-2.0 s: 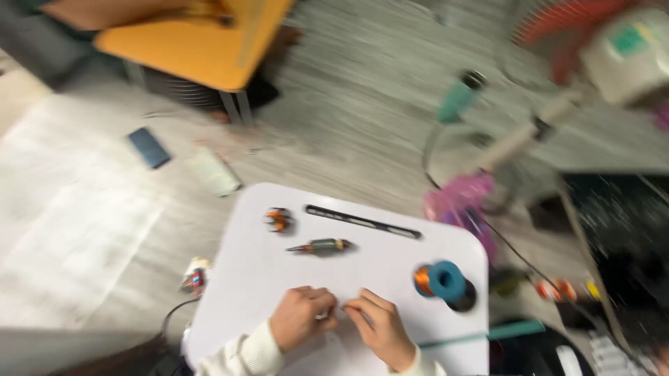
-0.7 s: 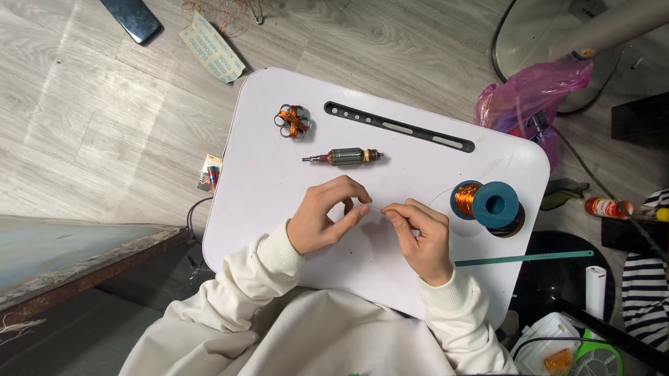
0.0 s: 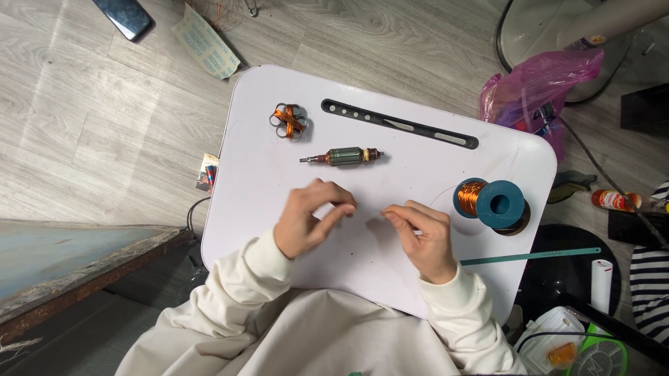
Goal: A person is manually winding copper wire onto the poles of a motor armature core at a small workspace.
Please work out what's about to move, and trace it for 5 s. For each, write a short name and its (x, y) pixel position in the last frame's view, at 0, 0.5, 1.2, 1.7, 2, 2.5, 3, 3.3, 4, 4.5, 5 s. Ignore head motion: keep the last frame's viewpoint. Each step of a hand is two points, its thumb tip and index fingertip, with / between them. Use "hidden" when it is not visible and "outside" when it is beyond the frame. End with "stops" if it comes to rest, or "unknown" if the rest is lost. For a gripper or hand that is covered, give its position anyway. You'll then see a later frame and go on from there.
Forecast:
metal motor armature: (344, 157) (346, 154) (390, 137) (420, 123) (404, 134) (397, 130) (416, 141) (419, 141) (430, 159) (428, 160) (419, 145)
thin copper wire strand: (380, 213) (408, 182) (417, 160) (442, 168) (433, 165) (429, 157) (449, 156) (454, 149) (465, 152) (465, 156) (474, 148)
left hand: (354, 205)/(357, 207) (360, 167)/(356, 144) (390, 111)/(419, 113) (435, 101)/(451, 108) (402, 109)/(423, 101) (404, 117)/(427, 99) (446, 146)/(458, 129) (440, 144)/(453, 135) (440, 133)/(468, 135) (447, 151)/(464, 136) (450, 149)/(470, 121)
right hand: (388, 209)/(381, 214) (419, 186)/(409, 187) (430, 166)/(419, 168) (451, 175)/(440, 179) (442, 174)/(433, 176) (440, 157)/(432, 167) (462, 169)/(459, 168) (465, 159)/(463, 155) (477, 157)/(473, 156) (483, 170)/(473, 163) (482, 163)/(487, 154)

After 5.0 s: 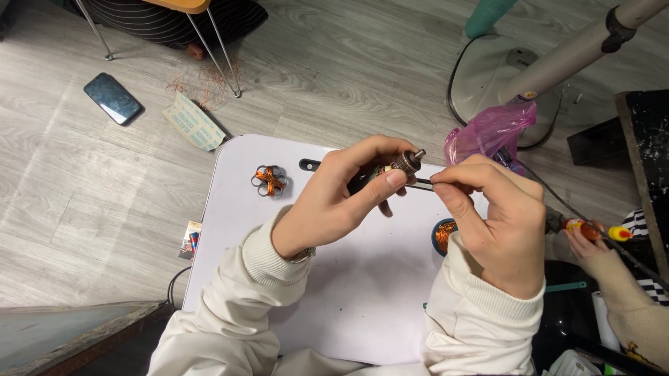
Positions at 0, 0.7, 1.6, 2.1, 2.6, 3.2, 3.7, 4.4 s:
metal motor armature: (376, 179) (382, 182) (384, 190) (386, 193) (387, 192) (388, 193) (384, 189) (377, 189)
thin copper wire strand: (428, 180) (428, 182) (428, 187) (426, 189) (424, 187) (422, 186) (415, 185) (408, 188)
left hand: (402, 179)/(417, 157) (411, 190)/(421, 156) (408, 193)/(417, 162) (405, 197)/(417, 172) (409, 197)/(416, 164) (408, 197)/(411, 166) (404, 190)/(405, 170) (398, 192)/(401, 169)
right hand: (437, 192)/(438, 183) (436, 194)/(437, 189) (435, 195)/(439, 188) (430, 199)/(436, 193) (427, 197)/(435, 185) (425, 194)/(432, 189) (420, 195)/(424, 183) (410, 190)/(416, 184)

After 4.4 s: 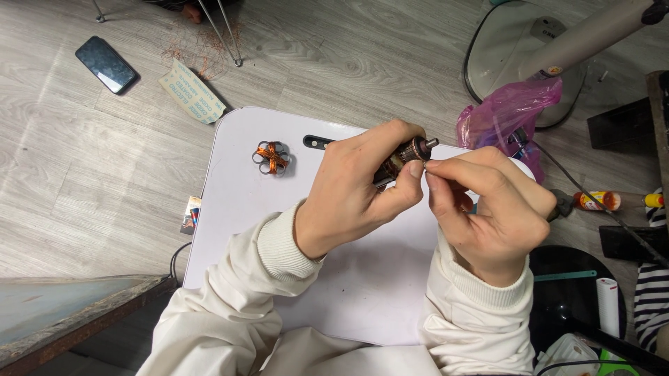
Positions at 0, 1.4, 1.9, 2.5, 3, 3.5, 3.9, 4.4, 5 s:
metal motor armature: (391, 168) (397, 171) (393, 172) (389, 175) (392, 167) (394, 170) (396, 170) (397, 173) (401, 181)
left hand: (416, 172)/(421, 145) (414, 176)/(432, 146) (418, 177)/(427, 147) (409, 185)/(418, 170) (411, 173)/(421, 168) (420, 166)/(434, 158) (423, 167)/(440, 159) (417, 170)/(434, 172) (413, 174)/(426, 188)
right hand: (427, 170)/(436, 163) (440, 159)/(443, 162) (433, 163)/(436, 161) (428, 180)/(444, 168) (437, 176)/(445, 169) (426, 160)/(432, 169) (431, 160)/(438, 173) (430, 166)/(439, 175) (434, 170)/(441, 174)

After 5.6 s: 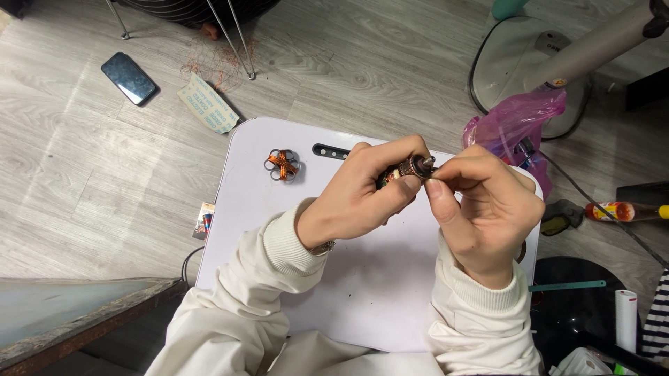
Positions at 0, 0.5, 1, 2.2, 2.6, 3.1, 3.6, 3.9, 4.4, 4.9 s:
metal motor armature: (395, 178) (397, 174) (406, 161) (393, 163) (391, 179) (393, 160) stops
thin copper wire strand: (429, 179) (430, 174) (440, 156) (427, 158) (421, 158) (426, 153) (430, 156) (426, 156) stops
left hand: (413, 179)/(417, 185) (413, 180)/(413, 185) (419, 156)/(440, 147) (416, 161)/(417, 170) (408, 165)/(428, 148) (413, 160)/(438, 138) (409, 160)/(438, 146) (415, 165)/(440, 144) (403, 170)/(437, 146) (412, 167)/(439, 146)
right hand: (426, 176)/(437, 180) (432, 185)/(438, 175) (439, 167)/(447, 162) (425, 167)/(441, 163) (417, 164)/(432, 140) (420, 162)/(438, 155) (428, 169)/(436, 162) (425, 170)/(433, 165) stops

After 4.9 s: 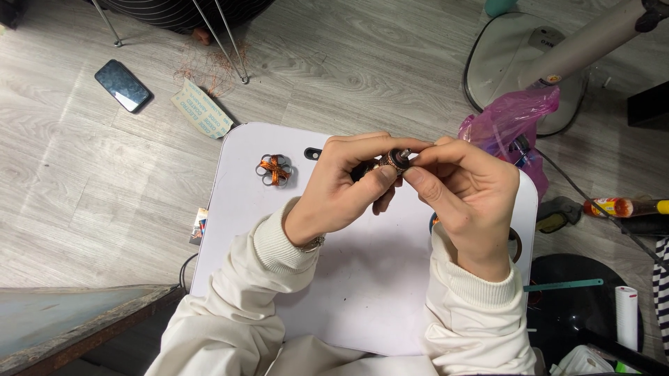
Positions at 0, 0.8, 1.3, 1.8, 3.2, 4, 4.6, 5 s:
thin copper wire strand: (410, 164) (415, 155) (413, 159) (415, 159) (422, 154) stops
left hand: (396, 174)/(423, 152) (394, 157)/(423, 131) (391, 162)/(419, 145) (393, 161)/(423, 144) (400, 164)/(424, 134) (398, 156)/(420, 137) (397, 154)/(420, 135) (396, 162)/(423, 138)

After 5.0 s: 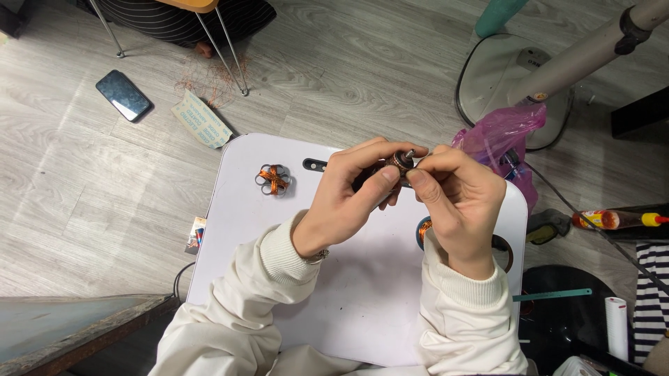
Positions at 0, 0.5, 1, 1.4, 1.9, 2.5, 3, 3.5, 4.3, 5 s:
metal motor armature: (382, 174) (379, 176) (378, 180) (374, 178) (381, 176) (375, 181) (374, 183) (376, 186) stops
thin copper wire strand: (416, 165) (413, 169) (412, 169) (412, 168) (414, 166) (415, 172) (417, 168) (419, 176) (418, 178) (421, 172)
left hand: (395, 173)/(421, 151) (394, 169)/(419, 160) (395, 172)/(420, 160) (398, 177)/(423, 157) (396, 171)/(419, 137) (395, 178)/(414, 157) stops

